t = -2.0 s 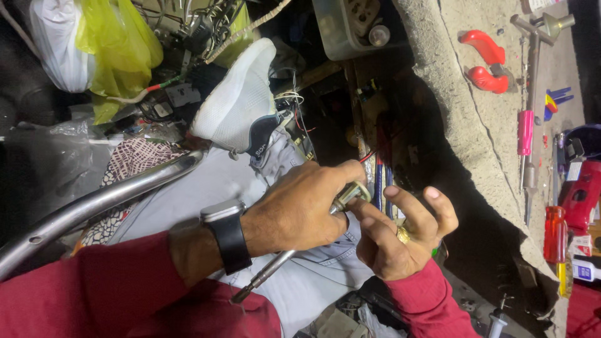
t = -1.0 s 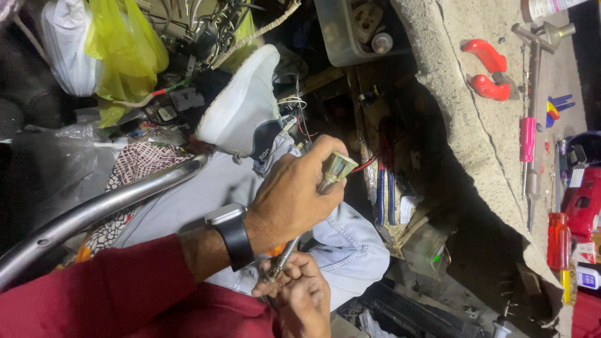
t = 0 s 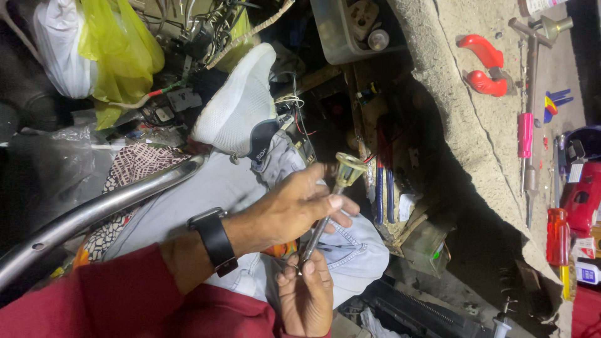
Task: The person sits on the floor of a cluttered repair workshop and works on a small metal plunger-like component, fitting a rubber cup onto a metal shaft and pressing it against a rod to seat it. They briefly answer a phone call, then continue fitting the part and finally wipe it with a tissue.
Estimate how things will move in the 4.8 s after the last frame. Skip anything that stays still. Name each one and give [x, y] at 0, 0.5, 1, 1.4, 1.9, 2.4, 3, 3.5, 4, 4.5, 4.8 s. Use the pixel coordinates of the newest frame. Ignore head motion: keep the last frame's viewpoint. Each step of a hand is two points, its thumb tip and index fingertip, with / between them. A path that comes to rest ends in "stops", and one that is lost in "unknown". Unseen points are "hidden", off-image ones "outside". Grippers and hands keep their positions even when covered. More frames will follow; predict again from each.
metal shaft with cone-shaped plastic cup: [325, 218] [318, 207] [316, 211] [315, 210] [314, 215] [310, 208] [319, 214] [315, 216] [316, 216] [318, 216] [317, 223]
left hand: [339, 198]/[344, 180] [332, 195]/[329, 190] [321, 206]/[331, 203] [332, 213]/[317, 197] [332, 218]/[323, 206] [327, 200]/[314, 199] [334, 203]/[317, 199] [330, 200]/[317, 197] [330, 199]/[318, 196] [322, 185]/[331, 184] [323, 198]/[331, 196]
right hand: [312, 265]/[308, 252] [303, 259]/[300, 247] [301, 259]/[301, 249] [298, 259]/[300, 249] [301, 261]/[299, 251] [304, 256]/[301, 247] [312, 263]/[311, 260] [313, 269]/[310, 268] [311, 269]/[308, 265] [314, 264]/[316, 259] [307, 267]/[310, 259]

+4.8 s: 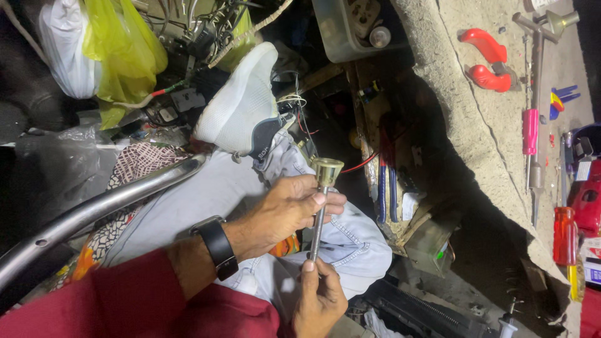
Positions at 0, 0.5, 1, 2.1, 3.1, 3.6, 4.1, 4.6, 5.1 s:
metal shaft with cone-shaped plastic cup: [318, 220] [314, 218] [317, 219] [314, 221] [309, 223] [307, 224] [304, 228] stops
left hand: [324, 194]/[332, 193] [322, 197]/[332, 201] [327, 201]/[335, 207] [323, 199]/[331, 187] [317, 199]/[310, 145] [317, 199]/[314, 148] [317, 204]/[320, 162] [318, 209]/[324, 162] [315, 209]/[320, 168]
right hand: [309, 264]/[312, 257] [301, 267]/[328, 252] [315, 275]/[317, 261] [325, 284]/[303, 282] [319, 292]/[293, 291] [310, 297]/[289, 293] [298, 299]/[290, 276] [295, 291]/[290, 272] [288, 289]/[285, 277]

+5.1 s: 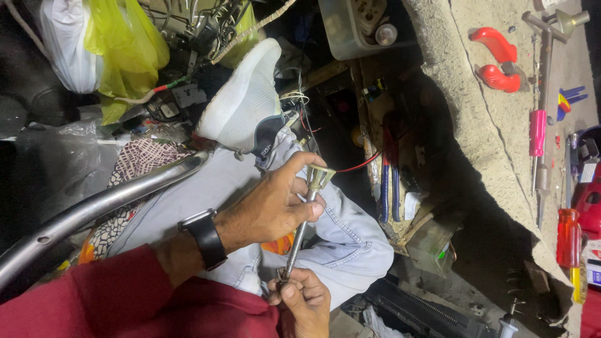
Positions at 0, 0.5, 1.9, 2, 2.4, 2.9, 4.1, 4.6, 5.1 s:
metal shaft with cone-shaped plastic cup: [302, 225] [305, 221] [308, 226] [309, 227] [307, 226] [308, 225] [305, 234] [303, 236] [285, 251]
left hand: [317, 208]/[322, 167] [321, 198]/[327, 164] [317, 198]/[327, 164] [318, 198]/[327, 164] [316, 196]/[323, 166] [317, 196]/[324, 163] [320, 199]/[330, 172] [328, 212]/[333, 180] [329, 224]/[341, 195]
right hand: [289, 288]/[286, 275] [310, 279]/[292, 260] [280, 285]/[293, 281] [282, 286]/[292, 281] [279, 280]/[295, 278] [280, 281]/[296, 279] [275, 306]/[289, 272] [272, 302]/[286, 266] [344, 247]/[354, 226]

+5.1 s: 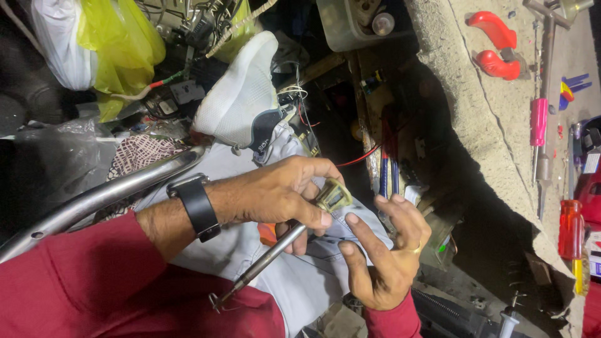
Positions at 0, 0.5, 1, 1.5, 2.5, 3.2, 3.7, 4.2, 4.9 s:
metal shaft with cone-shaped plastic cup: [281, 245] [275, 247] [276, 248] [284, 250] [313, 201] [304, 217] [295, 232] [293, 235] [313, 213]
left hand: [325, 218]/[338, 188] [325, 233]/[343, 206] [327, 234]/[346, 208] [335, 230]/[349, 201] [338, 176]/[339, 143] [335, 195]/[343, 162] [332, 212]/[347, 182] [332, 222]/[350, 191] [341, 192]/[348, 161]
right hand: [341, 240]/[351, 219] [344, 230]/[339, 216] [353, 232]/[355, 222] [357, 236]/[367, 223] [284, 269]/[281, 254] [312, 274]/[367, 218] [322, 241]/[343, 194] [330, 252]/[352, 202] [278, 275]/[282, 254]

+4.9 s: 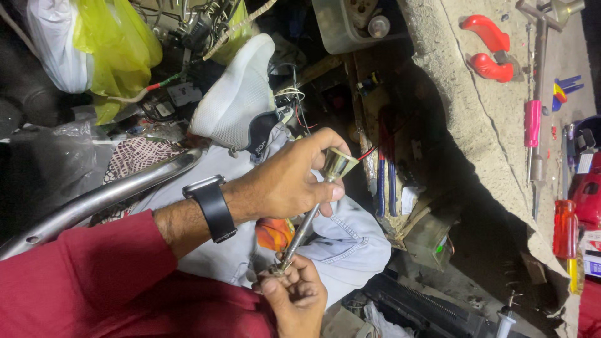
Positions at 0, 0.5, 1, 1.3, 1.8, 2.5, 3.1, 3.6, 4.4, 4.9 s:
metal shaft with cone-shaped plastic cup: [311, 215] [312, 218] [298, 237] [291, 239] [291, 237] [309, 219] [295, 237] [293, 247] [301, 245] [312, 222]
left hand: [339, 194]/[345, 163] [338, 195]/[342, 163] [334, 217]/[347, 187] [330, 223]/[346, 192] [329, 219]/[341, 191] [339, 200]/[346, 169] [330, 220]/[342, 189] [333, 227]/[348, 197] [339, 223]/[347, 195] [344, 199]/[346, 168]
right hand: [276, 277]/[280, 256] [296, 274]/[278, 255] [338, 258]/[361, 208] [323, 260]/[342, 204] [347, 260]/[376, 207] [285, 282]/[275, 264] [323, 262]/[353, 214] [333, 251]/[349, 207] [352, 251]/[378, 227] [280, 284]/[275, 271]

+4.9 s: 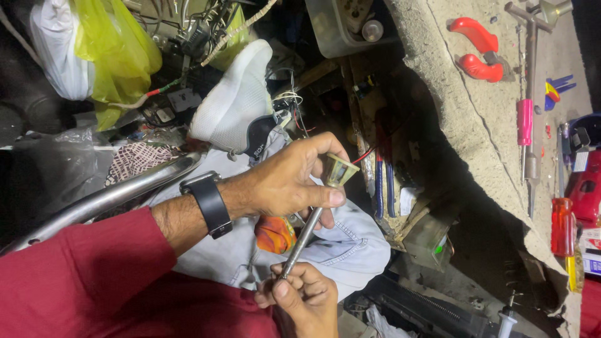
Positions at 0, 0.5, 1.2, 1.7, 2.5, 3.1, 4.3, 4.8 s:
metal shaft with cone-shaped plastic cup: [311, 223] [309, 223] [296, 229] [277, 251] [261, 239] [436, 245] [581, 77] [585, 63]
left hand: [341, 198]/[343, 169] [339, 199]/[342, 166] [335, 209]/[341, 177] [332, 228]/[345, 199] [311, 247]/[332, 230] [454, 212]/[465, 166] [488, 35]/[485, 24] unknown
right hand: [280, 285]/[275, 272] [294, 292]/[275, 275] [312, 271]/[337, 231] [358, 224]/[350, 213] [350, 250]/[328, 235] [440, 280]/[435, 230] [511, 131]/[512, 138] [510, 138]/[542, 145]

